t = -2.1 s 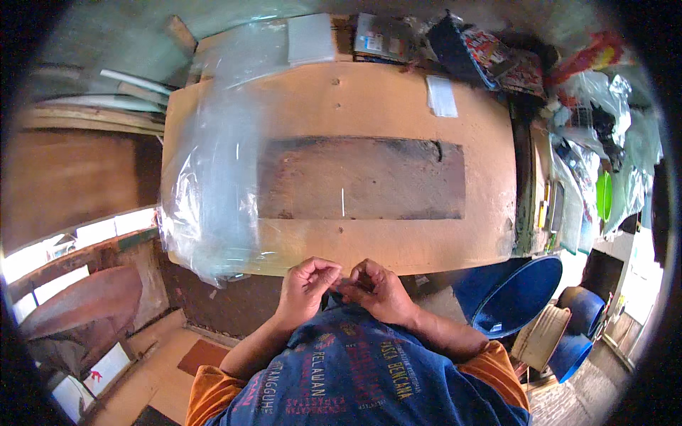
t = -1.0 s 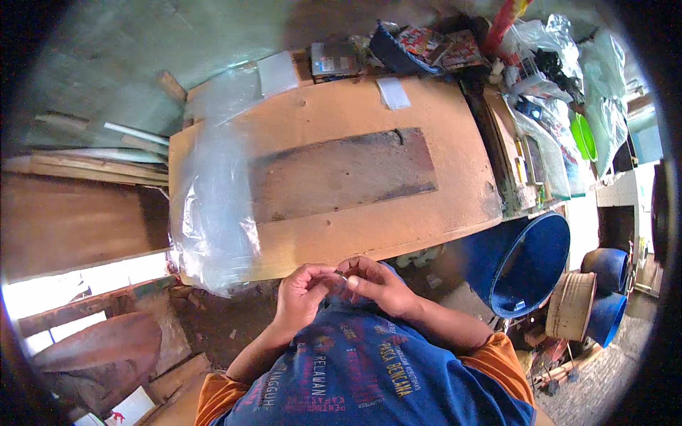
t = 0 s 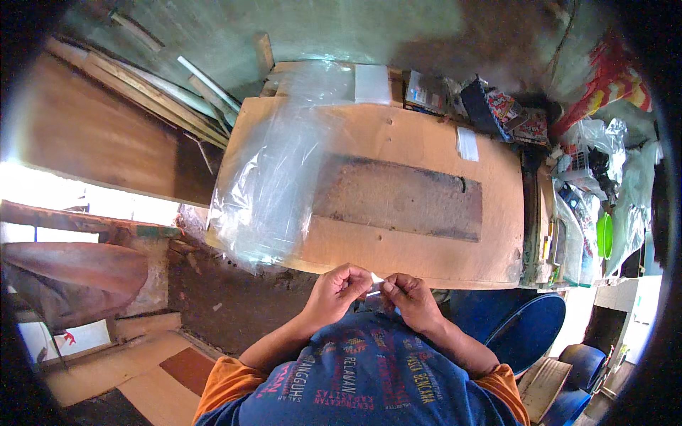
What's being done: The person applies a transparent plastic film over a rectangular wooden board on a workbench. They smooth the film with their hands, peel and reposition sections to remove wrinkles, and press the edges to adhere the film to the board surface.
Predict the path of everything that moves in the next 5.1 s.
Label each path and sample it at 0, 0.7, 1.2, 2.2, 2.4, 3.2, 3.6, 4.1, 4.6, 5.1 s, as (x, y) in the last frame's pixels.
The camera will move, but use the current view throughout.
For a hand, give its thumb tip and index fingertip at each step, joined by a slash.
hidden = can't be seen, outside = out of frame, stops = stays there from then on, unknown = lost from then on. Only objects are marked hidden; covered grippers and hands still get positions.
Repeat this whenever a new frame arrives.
small piece of clear tape: (376, 282) (387, 286) (385, 275) (382, 272) (379, 266) hidden hidden (378, 249) (384, 246) hidden
left hand: (367, 282)/(368, 282) (375, 281)/(378, 281) (363, 275)/(370, 263) (377, 270)/(377, 270) (377, 260)/(374, 263) (370, 233)/(371, 209) (368, 242)/(367, 210) (355, 238)/(363, 207) (390, 261)/(388, 233) (392, 262)/(388, 232)
right hand: (385, 285)/(381, 293) (397, 270)/(375, 279) (385, 275)/(383, 262) (379, 278)/(386, 261) (381, 275)/(387, 260) (398, 263)/(398, 257) (405, 257)/(405, 252) (391, 247)/(389, 249) (390, 241)/(386, 244) (462, 205)/(472, 203)

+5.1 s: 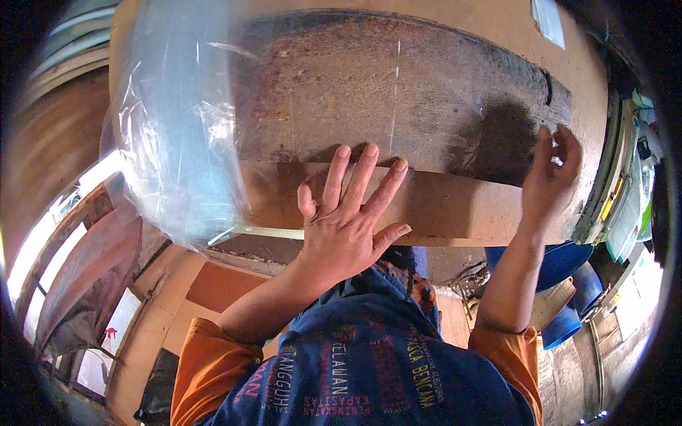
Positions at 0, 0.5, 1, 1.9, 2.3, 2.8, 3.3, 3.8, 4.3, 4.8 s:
curved black strip: (549, 85) (549, 83) (547, 81) (541, 108) (419, 166) (413, 157) (439, 193) (549, 114) (549, 91) (551, 98)
left hand: (405, 226)/(399, 168) (403, 224)/(399, 166) (396, 223)/(396, 166) (397, 223)/(395, 168) (397, 223)/(395, 169) (398, 225)/(396, 169) (393, 224)/(396, 168) (403, 224)/(397, 165) (380, 241)/(371, 187) (247, 184)/(201, 157)
right hand: (542, 128)/(556, 128) (555, 104)/(565, 106) (554, 99)/(558, 99) (547, 134)/(549, 126) (432, 177)/(436, 169) (428, 170)/(432, 162) (452, 209)/(458, 205) (546, 138)/(550, 134) (552, 113)/(557, 114) (502, 179)/(507, 173)

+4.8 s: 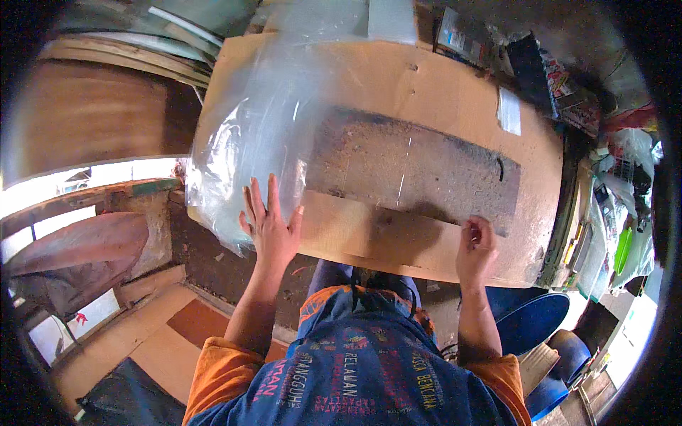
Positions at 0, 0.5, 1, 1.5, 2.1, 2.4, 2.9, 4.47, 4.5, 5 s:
clear plastic sheet: (256, 138) (256, 138) (256, 138) (256, 144) (234, 156) (228, 164) (208, 191) (382, 161) (382, 161) (388, 160)
clear plastic sheet: hidden hidden hidden hidden hidden hidden hidden (268, 139) (268, 139) (256, 163)
left hand: (299, 210)/(275, 180) (293, 194)/(281, 177) (270, 192)/(240, 173) (221, 187)/(200, 179) (180, 186)/(184, 183) (151, 211)/(157, 199) (134, 259)/(128, 232) (263, 192)/(261, 190) (261, 190)/(258, 188) (257, 219)/(254, 215)
right hand: (468, 225)/(471, 221) (407, 244)/(410, 237) (345, 250)/(353, 234) (326, 246)/(334, 232) (297, 223)/(303, 227) (276, 198)/(264, 219) (249, 187)/(234, 177) (409, 178)/(423, 158) (402, 178)/(415, 159) (318, 176)/(303, 190)

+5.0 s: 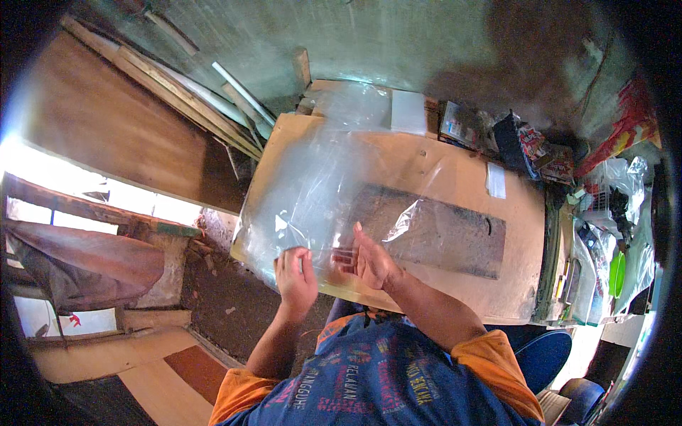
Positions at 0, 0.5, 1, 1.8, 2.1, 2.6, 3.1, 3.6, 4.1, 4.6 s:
clear plastic sheet: (314, 213) (371, 221) (403, 224) (405, 221) (405, 221) hidden hidden hidden hidden hidden
clear plastic sheet: hidden hidden (310, 195) (310, 197) (322, 210) (365, 227) (392, 225) (417, 234) (442, 224) (409, 229)
left hand: (307, 255)/(305, 252) (359, 281)/(353, 273) (310, 247)/(302, 232) (301, 234)/(300, 234) (293, 233)/(291, 231) (307, 266)/(306, 262) (319, 261)/(319, 258) (347, 255)/(347, 251) (380, 266)/(380, 263) (372, 274)/(352, 248)
right hand: (355, 229)/(340, 241) (411, 228)/(418, 211) (434, 229)/(453, 213) (410, 239)/(418, 225) (377, 245)/(374, 247) (425, 222)/(429, 220) (491, 225)/(495, 229) (485, 224)/(486, 229) (456, 215)/(443, 209) (444, 204)/(445, 198)

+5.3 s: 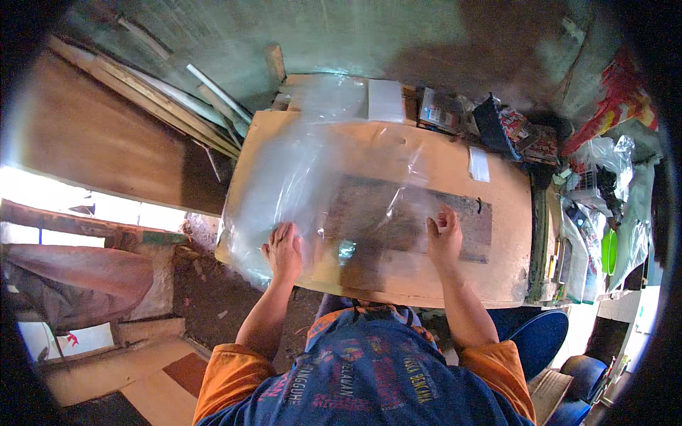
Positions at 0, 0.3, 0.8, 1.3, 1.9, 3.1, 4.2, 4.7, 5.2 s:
clear plastic sheet: (288, 190) (293, 191) (330, 197) (373, 231) (398, 217) (390, 213) hidden hidden hidden
clear plastic sheet: hidden hidden hidden hidden hidden (295, 189) (370, 234) (398, 223) (393, 213)
left hand: (297, 241)/(292, 227) (286, 229)/(284, 227) (343, 255)/(341, 250) (334, 236)/(319, 218) (366, 226)/(367, 226) (287, 231)/(286, 229) (334, 242)/(317, 223) (373, 242)/(358, 226) (358, 251)/(349, 233)
right hand: (430, 222)/(442, 208) (413, 224)/(419, 214) (355, 223)/(353, 225) (397, 224)/(394, 197) (437, 203)/(430, 187) (420, 223)/(430, 208) (394, 229)/(388, 210) (428, 216)/(429, 212) (425, 211)/(431, 206)

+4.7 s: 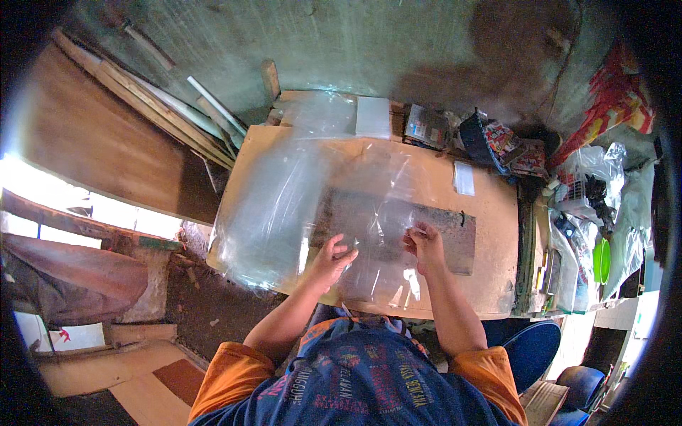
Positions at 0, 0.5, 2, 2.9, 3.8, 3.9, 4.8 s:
clear plastic sheet: hidden (277, 203) (294, 205) (368, 227) (371, 219) (371, 219) hidden
clear plastic sheet: hidden hidden hidden (277, 201) (298, 207) (310, 212) (371, 224)
left hand: (355, 252)/(343, 237) (342, 261)/(334, 244) (286, 242)/(283, 240) (309, 257)/(299, 240) (291, 250)/(290, 249) (312, 262)/(311, 258) (275, 244)/(271, 235)
right hand: (410, 228)/(412, 224) (409, 224)/(416, 219) (344, 237)/(342, 242) (401, 217)/(416, 205) (349, 238)/(350, 240) (340, 238)/(339, 242) (403, 236)/(421, 221)

